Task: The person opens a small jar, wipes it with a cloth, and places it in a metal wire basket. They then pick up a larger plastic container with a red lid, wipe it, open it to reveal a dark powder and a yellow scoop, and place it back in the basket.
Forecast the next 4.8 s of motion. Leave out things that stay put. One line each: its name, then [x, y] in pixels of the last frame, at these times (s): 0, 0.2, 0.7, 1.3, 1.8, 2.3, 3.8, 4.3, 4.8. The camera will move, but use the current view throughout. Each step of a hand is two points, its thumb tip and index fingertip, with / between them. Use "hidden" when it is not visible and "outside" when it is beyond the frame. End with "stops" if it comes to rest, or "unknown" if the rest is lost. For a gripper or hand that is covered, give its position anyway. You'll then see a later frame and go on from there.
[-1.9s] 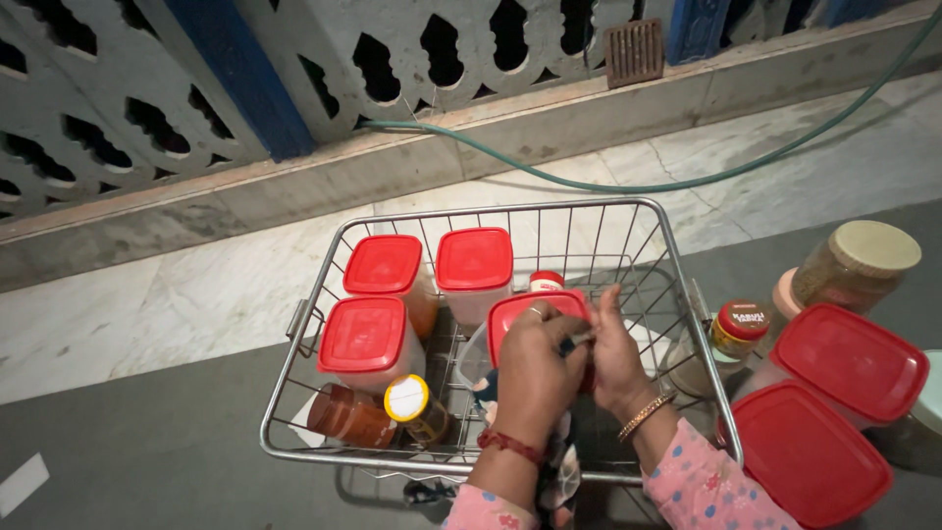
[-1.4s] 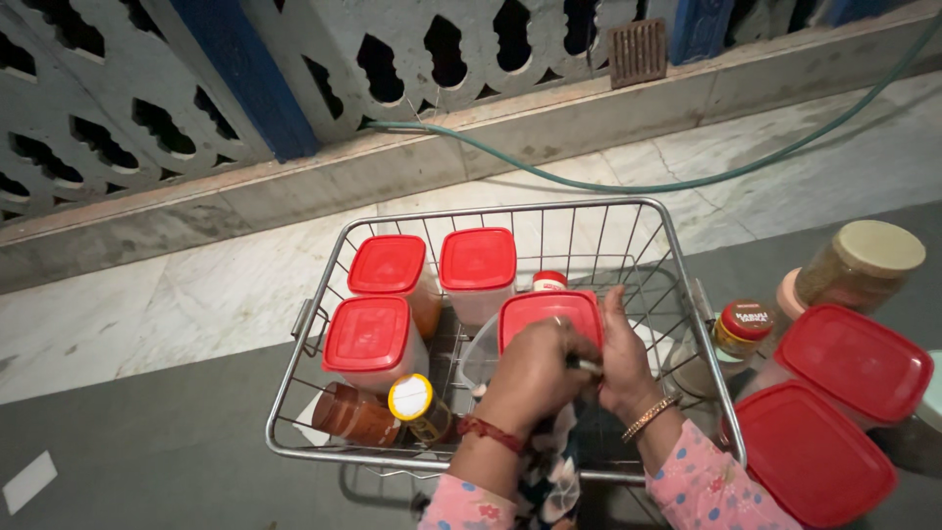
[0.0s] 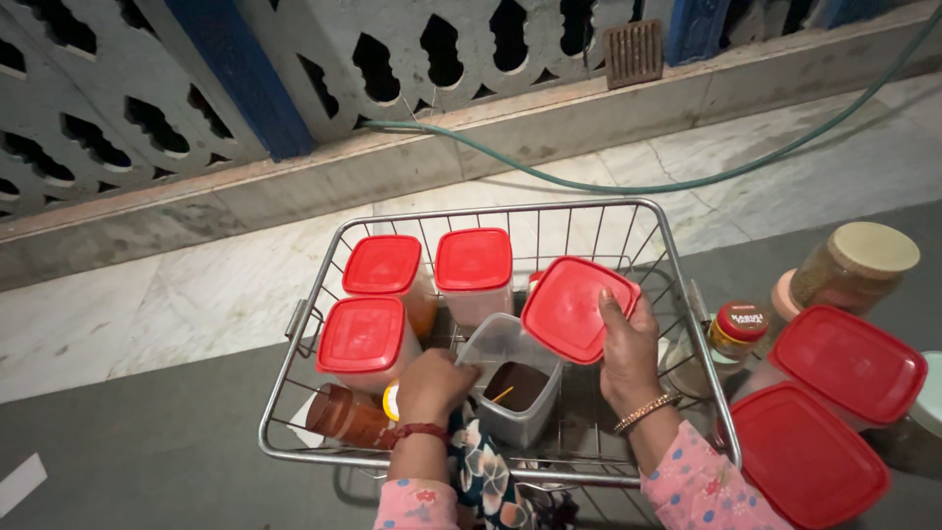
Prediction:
red plastic lid: [578, 309] [576, 308] [588, 313] [539, 390] hidden hidden hidden hidden hidden
clear container of dark powder: [511, 378] [512, 383] [513, 347] [541, 299] [573, 321] [567, 310] [605, 270] [599, 278] [599, 284]
dark floral cloth: [483, 471] [483, 471] [462, 458] [499, 442] [508, 440] [518, 440] [550, 433] [556, 440] [556, 447]
yellow scoop: [502, 395] [498, 394] [497, 354] [511, 297] [545, 285] [543, 289] hidden hidden [635, 280]
left hand: [477, 367]/[458, 372] [463, 363]/[462, 357] [458, 319]/[444, 317] [477, 279]/[470, 271] [520, 290]/[512, 274] [518, 272]/[483, 271] [599, 274]/[596, 275] [604, 283]/[601, 275] [604, 286]/[601, 282]
right hand: [605, 292]/[608, 279] [608, 297]/[623, 274] [596, 310]/[615, 268] [585, 297]/[542, 291] [596, 283]/[548, 273] [604, 291]/[563, 279] [658, 276]/[614, 260] [664, 276]/[603, 260] [664, 284]/[607, 269]

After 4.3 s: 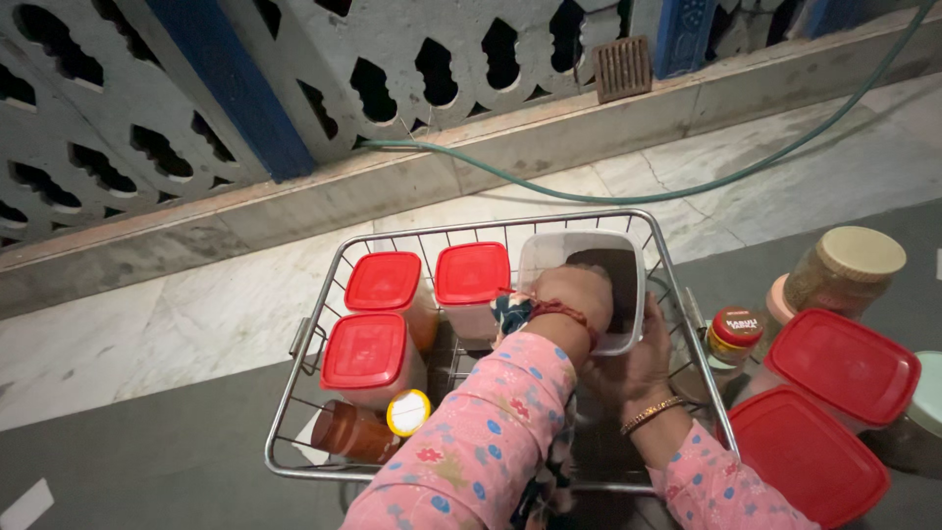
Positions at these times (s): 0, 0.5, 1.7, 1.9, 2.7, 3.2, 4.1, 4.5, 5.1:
red plastic lid: hidden hidden [514, 293] [511, 296] hidden hidden [513, 306] [539, 302] [585, 297]
clear container of dark powder: [586, 289] [587, 294] [599, 297] [599, 304] [589, 297] [590, 280] [594, 278] [545, 299] [537, 336]
dark floral cloth: [552, 449] [552, 456] [550, 463] [550, 463] [574, 430] [583, 430] [589, 465] [561, 468] [570, 488]
yellow scoop: hidden [623, 288] hidden hidden [594, 306] [588, 298] [586, 315] hidden hidden
left hand: [594, 292]/[590, 284] [593, 295]/[591, 291] [603, 284]/[606, 290] [600, 290]/[601, 297] [561, 296]/[568, 285] [548, 299]/[552, 292] [585, 335]/[580, 306] [543, 336]/[557, 326] [556, 374]/[565, 359]
right hand: [650, 284]/[591, 270] [650, 292]/[595, 278] [657, 293]/[603, 271] [653, 293]/[600, 272] [634, 295]/[602, 279] [651, 298]/[614, 287] [648, 306]/[606, 294] [605, 314]/[584, 320] [581, 315]/[588, 306]

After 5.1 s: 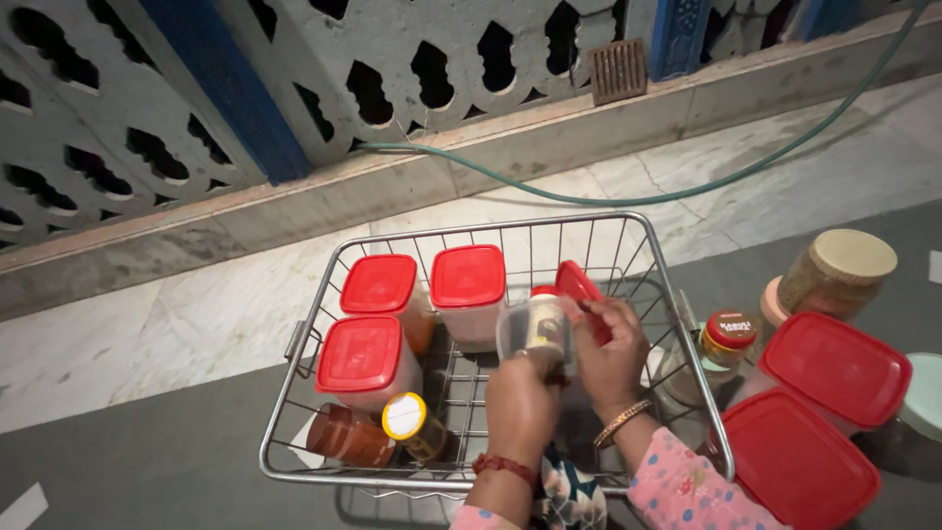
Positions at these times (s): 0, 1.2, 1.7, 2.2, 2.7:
red plastic lid: [583, 299] [564, 325] [555, 329] [548, 339] [552, 342]
clear container of dark powder: [536, 339] [556, 359] [553, 362] [556, 387] [559, 395]
dark floral cloth: [570, 490] [561, 479] [558, 477] stops
left hand: [555, 377]/[564, 362] [515, 359]/[501, 351] [502, 348]/[503, 351] [506, 347]/[505, 348] [518, 351]/[504, 341]
right hand: [579, 317]/[586, 308] [526, 362]/[522, 335] [525, 348]/[526, 336] [595, 320]/[601, 314] [597, 326]/[605, 324]

